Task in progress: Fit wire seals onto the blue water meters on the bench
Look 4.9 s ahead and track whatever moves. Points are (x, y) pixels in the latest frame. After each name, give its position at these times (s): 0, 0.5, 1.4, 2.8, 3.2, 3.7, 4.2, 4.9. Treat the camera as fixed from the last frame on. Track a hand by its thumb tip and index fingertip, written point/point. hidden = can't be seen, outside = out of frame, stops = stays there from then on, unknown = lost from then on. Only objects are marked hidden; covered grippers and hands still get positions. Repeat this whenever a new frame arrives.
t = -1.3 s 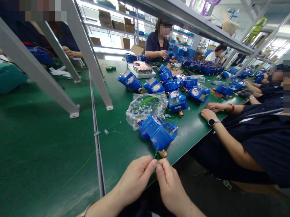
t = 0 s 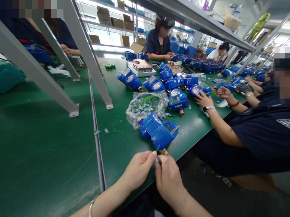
blue water meter: (158, 130) (158, 130) (158, 130) (158, 130) (158, 130) (158, 130) (159, 126) (133, 135)
light blue seal with green wire: (157, 160) (156, 158) (158, 151) (156, 152) (156, 152) (156, 152) hidden hidden
light blue seal with green wire: (97, 133) (97, 133) (97, 133) (97, 133) (91, 139) hidden hidden (164, 186)
left hand: (157, 153)/(155, 167) (158, 152)/(152, 164) (159, 147)/(155, 159) (64, 180)/(66, 186) (62, 175)/(57, 166) (135, 192)/(135, 200) (175, 144)/(170, 126) (122, 153)/(123, 132)
right hand: (157, 164)/(155, 160) (159, 158)/(153, 164) (158, 156)/(155, 160) (104, 172)/(99, 172) (79, 147)/(78, 154) (167, 191)/(160, 176) (200, 188)/(191, 177) (169, 189)/(164, 173)

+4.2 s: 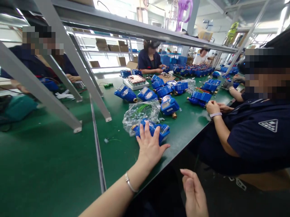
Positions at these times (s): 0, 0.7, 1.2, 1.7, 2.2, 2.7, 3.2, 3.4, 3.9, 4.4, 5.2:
blue water meter: (152, 130) (129, 140) (120, 145) stops
light blue seal with green wire: hidden (160, 183) (147, 152) (140, 152) (140, 154) (139, 160) (157, 160) (155, 159) (150, 163) (151, 166) (147, 173)
left hand: (167, 143)/(160, 127) (119, 155)/(119, 138) (104, 167)/(102, 159) (126, 166)/(132, 161) (126, 164)/(133, 162) (131, 164)/(137, 172) (125, 212)/outside (124, 193)/(122, 202) (124, 180)/(128, 173) (129, 176)/(134, 181) (127, 178)/(131, 185)
right hand: (189, 179)/(183, 172) (159, 181)/(154, 168) (132, 161)/(135, 160) (118, 157)/(125, 155) (119, 158)/(124, 157) (124, 161)/(128, 160) (143, 164)/(143, 161) (144, 165)/(146, 157) (142, 170)/(143, 166) (143, 175)/(142, 172) (140, 182)/(131, 184)

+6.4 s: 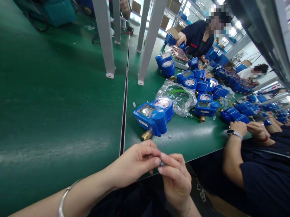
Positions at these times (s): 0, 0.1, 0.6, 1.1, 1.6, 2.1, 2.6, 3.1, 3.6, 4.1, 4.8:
light blue seal with green wire: (162, 163) (161, 162) (165, 164) (161, 156) (161, 154) (160, 155) (158, 153) (159, 158) (158, 155) (156, 151) (158, 145)
left hand: (164, 160)/(165, 168) (165, 159)/(165, 169) (168, 160)/(168, 170) (160, 150)/(160, 161) (160, 150)/(161, 157) (157, 151)/(156, 148) (160, 151)/(154, 164) (162, 150)/(155, 164) (162, 147)/(156, 161) (161, 143)/(154, 157) (162, 139)/(156, 152)
right hand: (162, 170)/(159, 172) (162, 169)/(157, 174) (164, 172)/(161, 167) (161, 162)/(161, 156) (162, 156)/(156, 163) (163, 158)/(161, 167) (161, 155)/(161, 167) (159, 164)/(158, 160) (159, 160)/(156, 156) (156, 156)/(153, 158) (162, 144)/(154, 153)

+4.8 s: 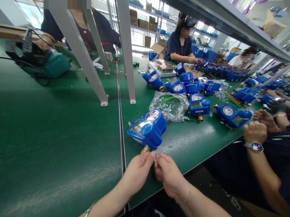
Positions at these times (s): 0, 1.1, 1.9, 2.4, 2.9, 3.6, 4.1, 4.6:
blue water meter: (147, 129) (147, 129) (148, 126) (109, 172) (66, 206) (71, 195) (75, 194) (68, 198)
light blue seal with green wire: hidden hidden hidden (80, 145) (42, 176) hidden hidden hidden
light blue seal with green wire: (155, 159) (156, 153) (154, 152) hidden hidden hidden hidden hidden
left hand: (157, 153)/(155, 167) (157, 147)/(156, 160) (157, 138)/(135, 126) (99, 207)/(62, 201) outside outside/(5, 201) outside/(15, 191) outside/(4, 212)
right hand: (159, 157)/(154, 168) (159, 151)/(158, 160) (169, 121)/(165, 115) (140, 187)/(150, 151) outside/(112, 192) outside/(103, 184) outside/(105, 187) outside/(88, 206)

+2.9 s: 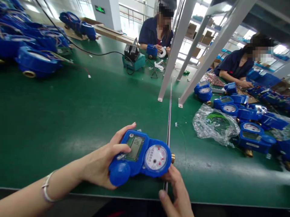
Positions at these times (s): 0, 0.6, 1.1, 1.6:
blue water meter: (140, 157) (142, 151) (144, 151) (140, 151)
left hand: (125, 175)/(132, 152) (127, 157)/(130, 135) (131, 154)/(133, 132) (129, 157)/(119, 140)
right hand: (162, 193)/(170, 167) (150, 182)/(166, 157) (153, 182)/(167, 160) (155, 186)/(158, 166)

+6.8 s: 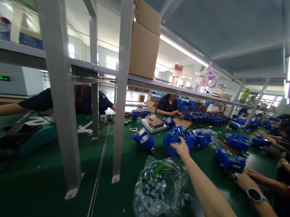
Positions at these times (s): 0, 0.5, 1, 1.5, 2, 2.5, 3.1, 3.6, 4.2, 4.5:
blue water meter: (173, 143) (168, 213) outside outside outside stops
right hand: (173, 142)/(179, 137) outside/(179, 175) unknown

